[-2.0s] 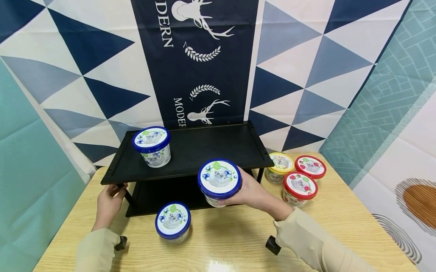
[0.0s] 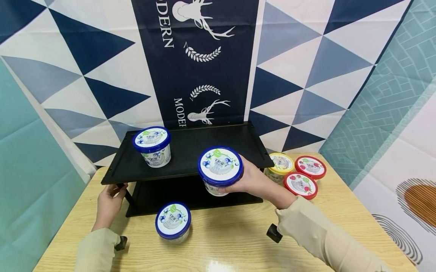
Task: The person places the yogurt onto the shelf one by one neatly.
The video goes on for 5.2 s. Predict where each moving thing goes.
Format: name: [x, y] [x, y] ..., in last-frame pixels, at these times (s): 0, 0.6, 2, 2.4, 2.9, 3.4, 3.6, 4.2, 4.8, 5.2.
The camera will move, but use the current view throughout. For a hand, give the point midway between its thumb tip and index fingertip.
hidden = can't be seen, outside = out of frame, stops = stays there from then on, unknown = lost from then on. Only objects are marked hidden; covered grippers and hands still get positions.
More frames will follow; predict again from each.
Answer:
yogurt tub with blue lid: [220, 172] [221, 167] [221, 156] [220, 155] [217, 153] [215, 152] [214, 152] [213, 151] stops
right hand: [228, 170] [229, 165] [229, 155] [228, 153] [224, 151] [223, 150] [222, 150] [220, 148] stops

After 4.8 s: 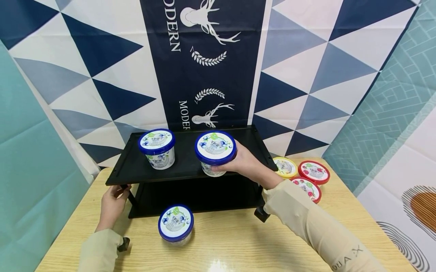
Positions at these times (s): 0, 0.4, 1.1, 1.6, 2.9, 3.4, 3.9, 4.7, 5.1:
yogurt tub with blue lid: [215, 153] [215, 152] [213, 151] [209, 151] [204, 148] [200, 148] [197, 147] stops
right hand: [223, 151] [223, 150] [220, 150] [217, 149] [212, 146] [207, 146] [205, 145] stops

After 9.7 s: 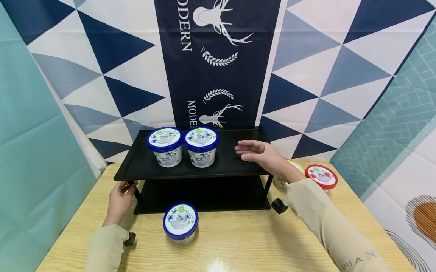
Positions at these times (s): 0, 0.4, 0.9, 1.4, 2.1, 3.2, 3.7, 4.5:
right hand: [247, 149] [253, 159] [255, 172] [253, 185] [245, 197] [223, 214] [218, 216] [213, 216]

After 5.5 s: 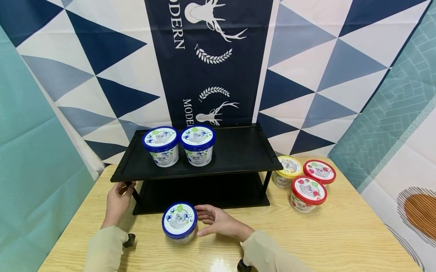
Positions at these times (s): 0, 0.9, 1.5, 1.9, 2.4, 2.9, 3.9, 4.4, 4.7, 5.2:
yogurt tub with blue lid: [180, 223] [180, 223] [180, 222] [180, 222] [180, 222] [180, 222] [181, 221] [193, 214] [200, 211] [213, 203]
right hand: [203, 219] [198, 222] [195, 221] [193, 221] [191, 222] [188, 223] [188, 221] [199, 213] [207, 211] [220, 204]

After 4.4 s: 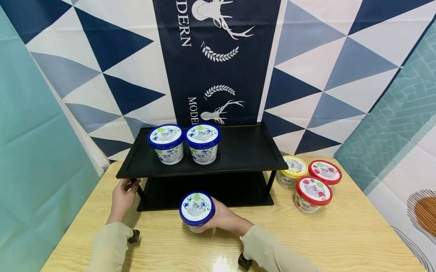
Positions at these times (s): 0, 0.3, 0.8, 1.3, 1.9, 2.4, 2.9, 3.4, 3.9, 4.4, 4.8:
yogurt tub with blue lid: [197, 212] [204, 209] [217, 202] [229, 195] [234, 196] [242, 186] [249, 177] [252, 173] [256, 170] [259, 169] [262, 165]
right hand: [203, 211] [210, 209] [224, 202] [236, 195] [242, 196] [251, 188] [257, 178] [261, 174] [265, 172] [268, 170] [269, 166]

